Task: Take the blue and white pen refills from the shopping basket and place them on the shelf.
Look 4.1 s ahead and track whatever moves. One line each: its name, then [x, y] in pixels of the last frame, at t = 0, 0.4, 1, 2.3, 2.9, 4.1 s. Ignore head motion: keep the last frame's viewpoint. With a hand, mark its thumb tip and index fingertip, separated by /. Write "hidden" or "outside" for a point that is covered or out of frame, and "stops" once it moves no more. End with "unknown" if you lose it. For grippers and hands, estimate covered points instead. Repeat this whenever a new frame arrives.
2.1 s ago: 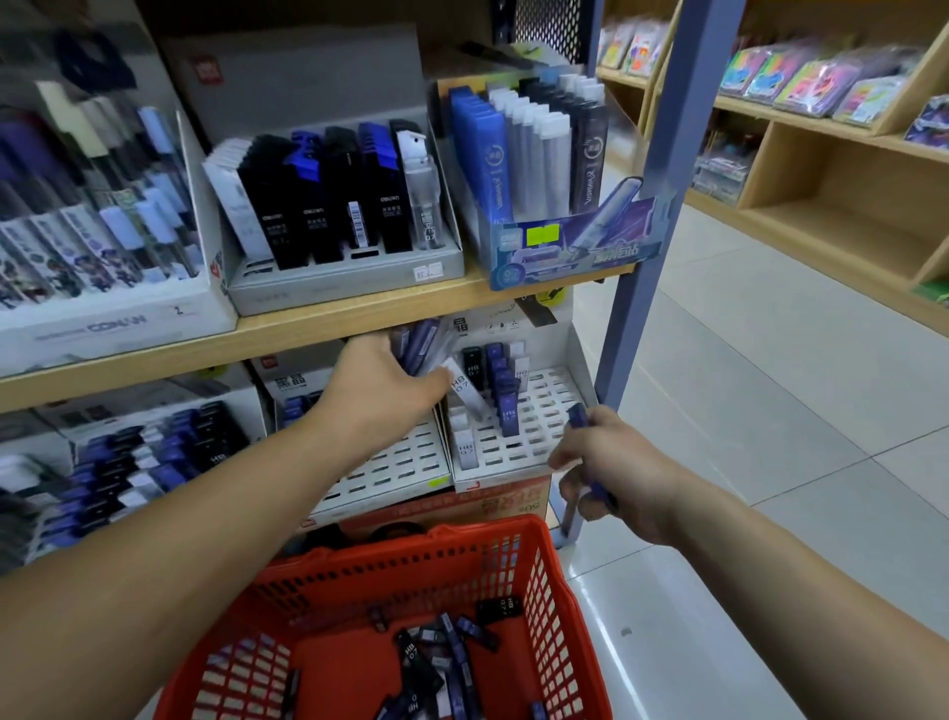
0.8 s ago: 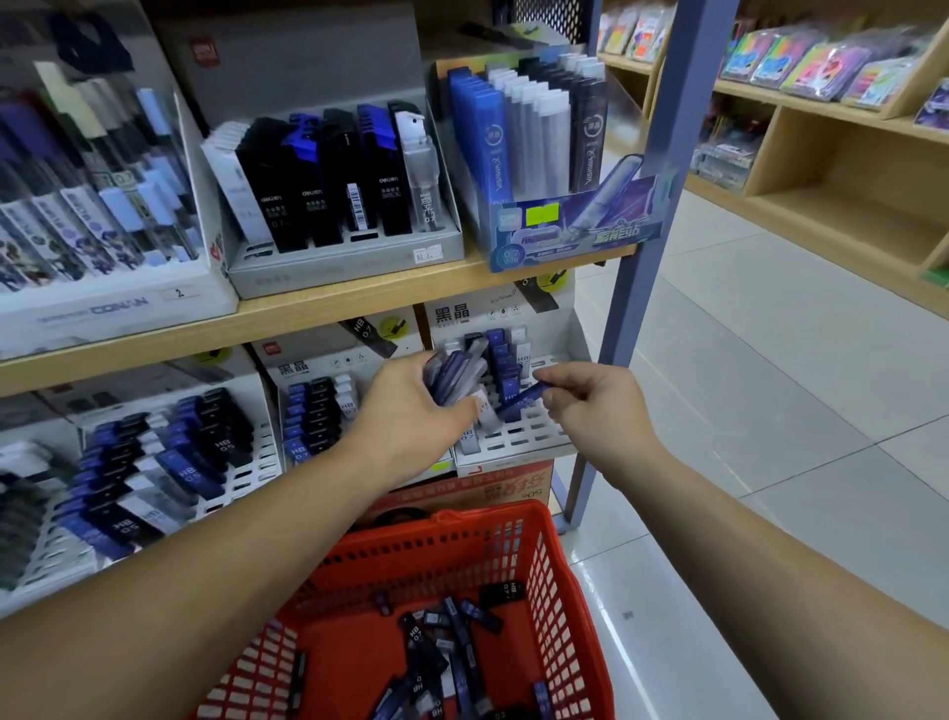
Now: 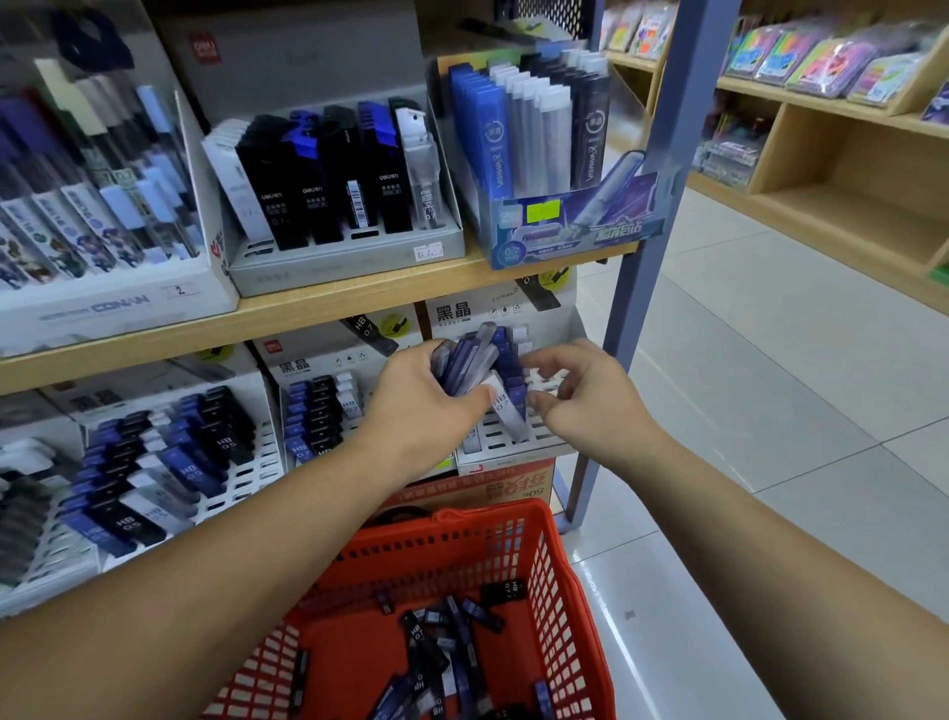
bunch of blue and white refills: [466, 362] [463, 411] [441, 457] [322, 473] [295, 434] [426, 409]
white refill case: [506, 407] [576, 385] [531, 358] hidden hidden hidden
white refill case: hidden hidden hidden [410, 460] [459, 460] [544, 374]
white refill case: hidden hidden hidden hidden [363, 428] [482, 410]
left hand: [495, 385]/[478, 385] [525, 414]/[498, 410] [498, 467]/[477, 448] [390, 452]/[388, 450] [351, 435]/[341, 426] [465, 411]/[459, 401]
right hand: [529, 392]/[520, 365] [576, 375]/[588, 359] [542, 356]/[533, 347] [425, 434]/[441, 427] [464, 480]/[450, 468] [563, 359]/[550, 349]

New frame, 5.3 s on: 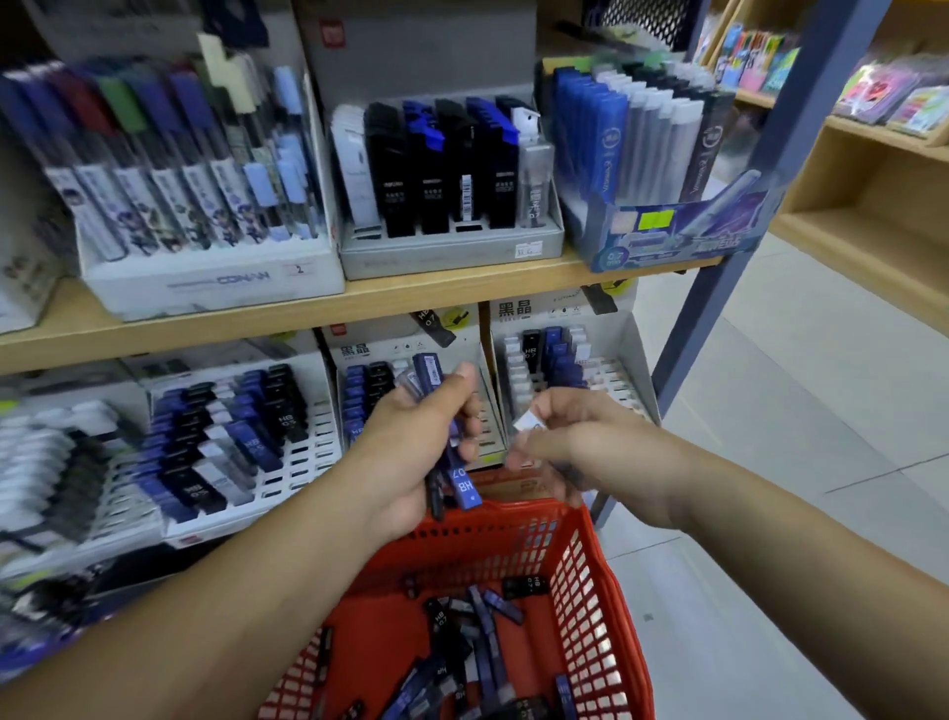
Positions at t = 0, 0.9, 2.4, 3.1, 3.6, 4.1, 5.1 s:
bunch of blue and white refills: [436, 408] [379, 418] [285, 427] [269, 425] [254, 439] [247, 456] [275, 406]
white refill case: [534, 430] [516, 441] [410, 394] hidden hidden hidden hidden
blue refill case: [458, 478] [463, 453] [347, 425] [339, 414] [361, 412] [350, 434] hidden
left hand: [474, 369]/[476, 397] [429, 410]/[423, 426] [325, 450]/[323, 437] [313, 440]/[311, 426] [305, 437]/[283, 459] [287, 446]/[287, 460] [315, 410]/[317, 427]
right hand: [511, 441]/[521, 435] [484, 470]/[470, 449] [425, 391]/[414, 380] [360, 402]/[360, 387] [376, 399]/[378, 386] [366, 424]/[358, 424] [357, 438]/[345, 446]

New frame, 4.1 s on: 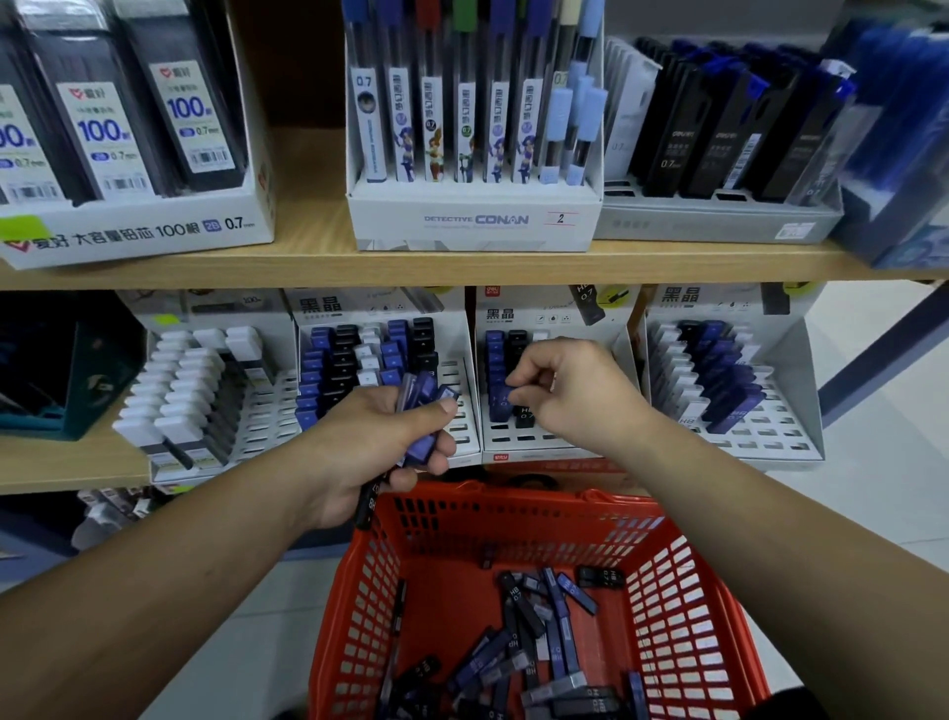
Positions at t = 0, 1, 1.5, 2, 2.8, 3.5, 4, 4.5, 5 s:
bunch of blue and white refills: [414, 408] [459, 363] [457, 377] [420, 411] [430, 398] hidden hidden hidden hidden
blue refill case: hidden [517, 413] [536, 397] [501, 421] [497, 419] [497, 419] [497, 419] [497, 419] hidden
blue refill case: hidden hidden hidden [440, 424] [484, 413] [420, 402] [406, 414] stops
black HB refill case: hidden hidden hidden hidden hidden [229, 577] [204, 574] [308, 468] [412, 423]
white refill case: hidden hidden hidden hidden hidden [344, 441] [319, 428] [276, 326] [352, 372]
left hand: [457, 405]/[450, 418] [497, 373]/[498, 391] [488, 370]/[484, 405] [451, 395]/[459, 428] [466, 394]/[472, 419] [331, 431]/[345, 469] [299, 445]/[329, 457] [283, 352]/[312, 344] [342, 397]/[354, 392]
right hand: [517, 394]/[513, 392] [531, 408]/[516, 415] [538, 396]/[538, 391] [507, 421]/[503, 409] [526, 380]/[516, 383] [433, 383]/[434, 376] [410, 393]/[406, 392] [308, 466]/[344, 443] [415, 459]/[420, 419]

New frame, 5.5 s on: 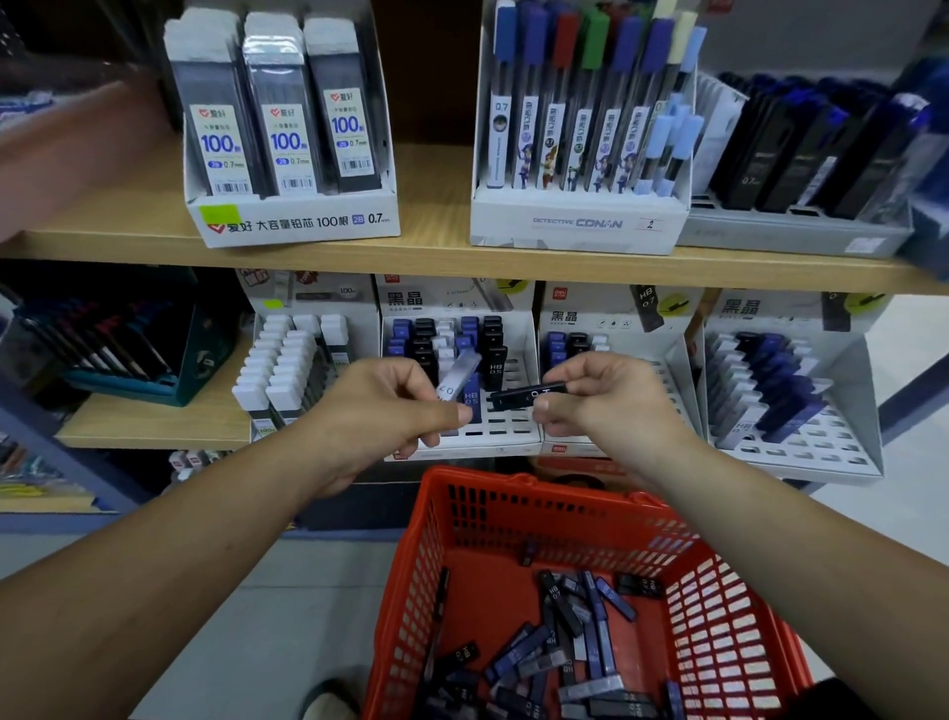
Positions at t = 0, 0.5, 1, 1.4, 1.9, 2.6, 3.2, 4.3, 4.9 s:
black HB refill case: [528, 396] [515, 394] [552, 406] [585, 391] [540, 426] [534, 384] [514, 365] [574, 385] [672, 415]
white refill case: [457, 377] [440, 391] [467, 394] [521, 398] [436, 395] [420, 383] [422, 382] [497, 363] [601, 362]
left hand: [470, 419]/[432, 409] [459, 421]/[441, 398] [473, 418]/[458, 404] [512, 387]/[499, 395] [423, 379]/[426, 372] [410, 353]/[416, 355] [401, 365]/[404, 350] [477, 346]/[482, 333] [582, 340]/[590, 327]
right hand: [540, 404]/[547, 385] [541, 400]/[543, 382] [559, 380]/[536, 365] [586, 362]/[564, 349] [526, 410]/[515, 386] [510, 397]/[512, 382] [503, 360]/[509, 320] [565, 382]/[543, 375] [663, 411]/[663, 396]

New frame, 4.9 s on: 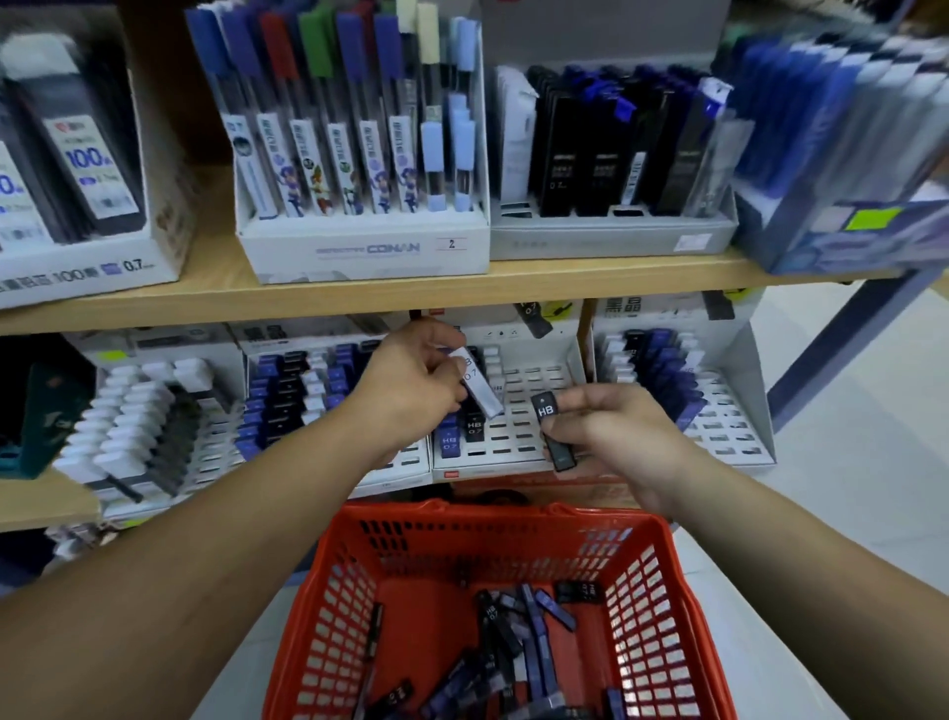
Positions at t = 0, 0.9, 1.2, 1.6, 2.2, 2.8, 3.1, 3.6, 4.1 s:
black HB refill case: [553, 430] [564, 445] [562, 442] [558, 426] [501, 413] [483, 429] [481, 430] stops
white refill case: [476, 382] [490, 387] [490, 390] [501, 402] hidden hidden hidden hidden [495, 400]
left hand: [454, 360]/[461, 345] [478, 371]/[485, 366] [480, 375]/[488, 371] [490, 391]/[502, 392] [428, 394]/[438, 398] [423, 481]/[431, 473] [426, 506]/[433, 488] [333, 473]/[317, 449] [414, 637]/[413, 629]
right hand: [542, 427]/[544, 410] [559, 443]/[564, 423] [556, 439]/[562, 420] [566, 434]/[558, 412] [497, 413]/[497, 378] [484, 426]/[487, 414] [487, 435]/[487, 433] [436, 442]/[448, 447] [492, 681]/[510, 693]

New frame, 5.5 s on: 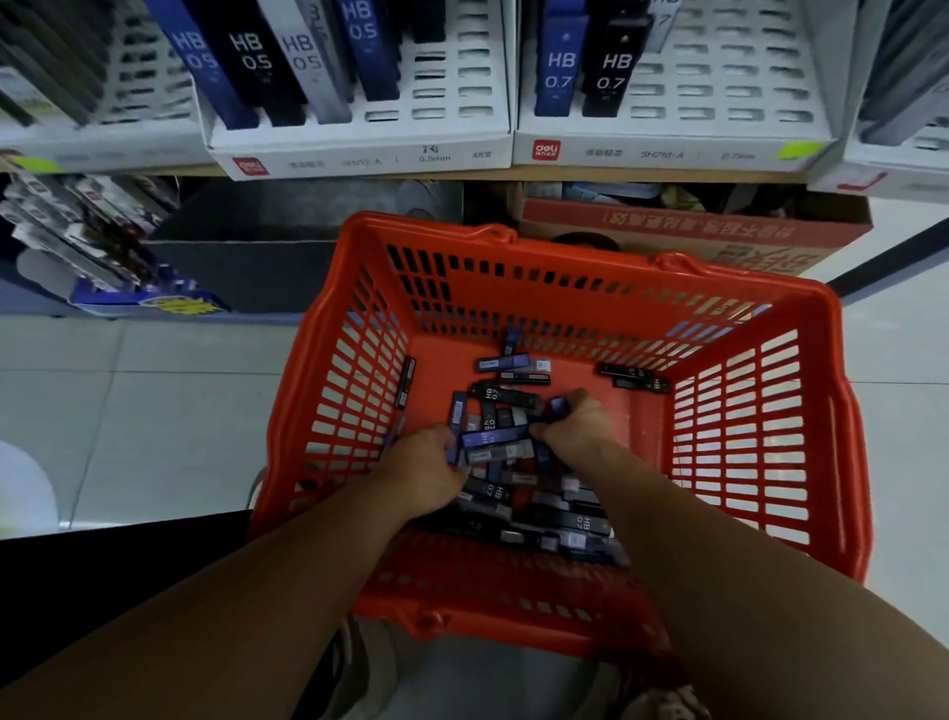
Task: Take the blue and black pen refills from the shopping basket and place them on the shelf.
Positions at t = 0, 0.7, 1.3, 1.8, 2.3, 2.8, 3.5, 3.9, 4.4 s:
bunch of blue and black refills: [555, 413] [611, 448] [602, 430] [611, 417] [620, 454] [599, 460] [676, 369] outside outside
small bunch of mostly white refills: hidden hidden [518, 448] [519, 408] [523, 439] [503, 445] [519, 386] [406, 97] outside
blue refill case: hidden hidden hidden hidden hidden hidden hidden [722, 105] outside
left hand: [466, 467]/[458, 459] [545, 447]/[483, 393] [525, 474]/[503, 450] [508, 418]/[507, 417] [518, 459]/[501, 448] [517, 457]/[519, 460] [572, 432]/[500, 437] [535, 271]/[546, 140] outside
right hand: [540, 428]/[550, 414] [576, 447]/[583, 441] [566, 441]/[589, 421] [598, 428]/[610, 419] [590, 480]/[609, 459] [582, 481]/[599, 466] [567, 363]/[564, 355] [898, 33]/outside outside/[676, 99]

